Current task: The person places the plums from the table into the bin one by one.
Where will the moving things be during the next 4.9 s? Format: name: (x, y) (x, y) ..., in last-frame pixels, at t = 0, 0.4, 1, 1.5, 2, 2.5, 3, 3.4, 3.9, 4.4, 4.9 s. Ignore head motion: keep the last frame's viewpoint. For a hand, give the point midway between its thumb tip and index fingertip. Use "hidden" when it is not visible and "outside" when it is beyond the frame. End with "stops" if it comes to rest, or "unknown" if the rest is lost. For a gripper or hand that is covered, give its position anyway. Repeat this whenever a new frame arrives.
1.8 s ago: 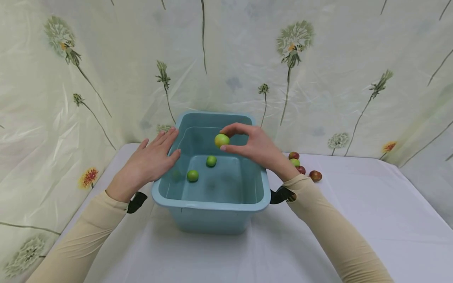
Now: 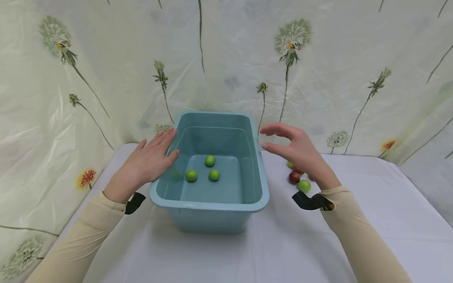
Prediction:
green plum: (304, 186) (304, 186) (304, 186) (304, 186) (304, 186) (304, 186) (304, 186) (305, 185) (305, 181) (306, 175) (303, 167)
right hand: (269, 139) (283, 143) (297, 157) (303, 166) (308, 173) (310, 180) (309, 183) (310, 182) (312, 179) (311, 174) (309, 165)

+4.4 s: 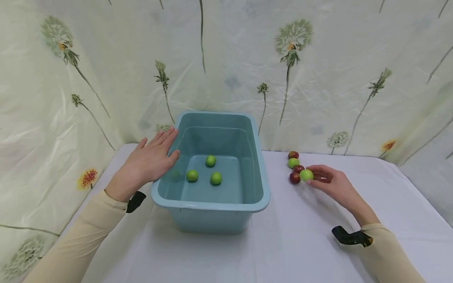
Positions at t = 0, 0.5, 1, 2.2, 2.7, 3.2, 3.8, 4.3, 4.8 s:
green plum: (306, 175) (303, 167) (301, 160) (291, 140) (282, 132) (267, 126) (247, 124) (230, 124) (218, 133)
right hand: (312, 174) (310, 165) (307, 158) (298, 139) (289, 131) (276, 126) (255, 125) (238, 128) (226, 135)

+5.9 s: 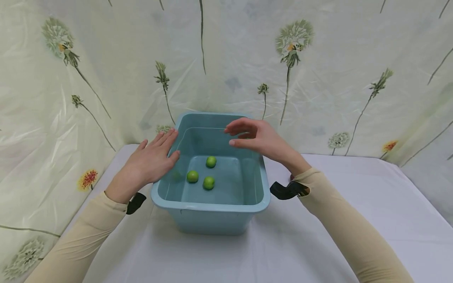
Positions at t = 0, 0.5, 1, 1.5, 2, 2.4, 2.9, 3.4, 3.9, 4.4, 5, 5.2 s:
right hand: (238, 137) (257, 134) (278, 136) (294, 138) (305, 142) (312, 146) (319, 153) (321, 162) (320, 168) (319, 173) (320, 170) (319, 167)

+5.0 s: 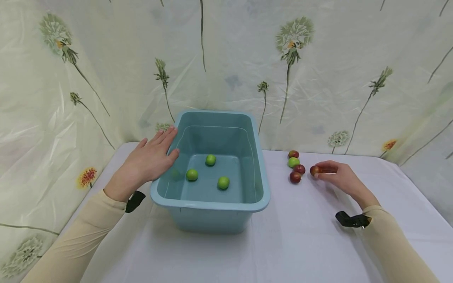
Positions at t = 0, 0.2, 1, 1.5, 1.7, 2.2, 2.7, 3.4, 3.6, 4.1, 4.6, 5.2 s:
reddish-brown plum: (315, 171) (314, 168) (306, 154) (298, 142) (295, 139) (286, 133) (276, 125) (255, 119) (249, 120) (231, 125) (220, 135) (194, 154)
right hand: (320, 169) (319, 166) (311, 154) (304, 142) (302, 139) (294, 132) (284, 126) (265, 122) (258, 122) (241, 127) (229, 137) (233, 137)

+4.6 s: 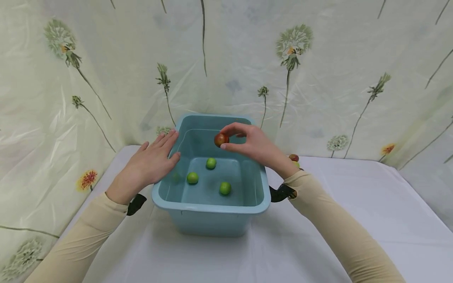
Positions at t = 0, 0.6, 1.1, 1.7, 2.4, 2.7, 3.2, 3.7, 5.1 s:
reddish-brown plum: (222, 140) (197, 157) stops
right hand: (230, 140) (233, 140) (252, 134) (276, 134) (296, 144) (300, 151) (302, 165) (302, 175) (299, 178)

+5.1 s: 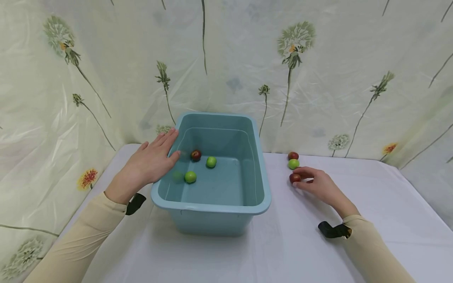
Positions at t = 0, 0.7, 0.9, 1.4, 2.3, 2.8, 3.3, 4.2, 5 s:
dark red plum: (295, 178) (293, 170) (293, 167) (289, 159) (281, 147) (279, 140) (274, 134) (257, 129) (235, 137)
right hand: (299, 177) (298, 169) (297, 166) (293, 158) (286, 146) (284, 140) (280, 134) (264, 129) (242, 137)

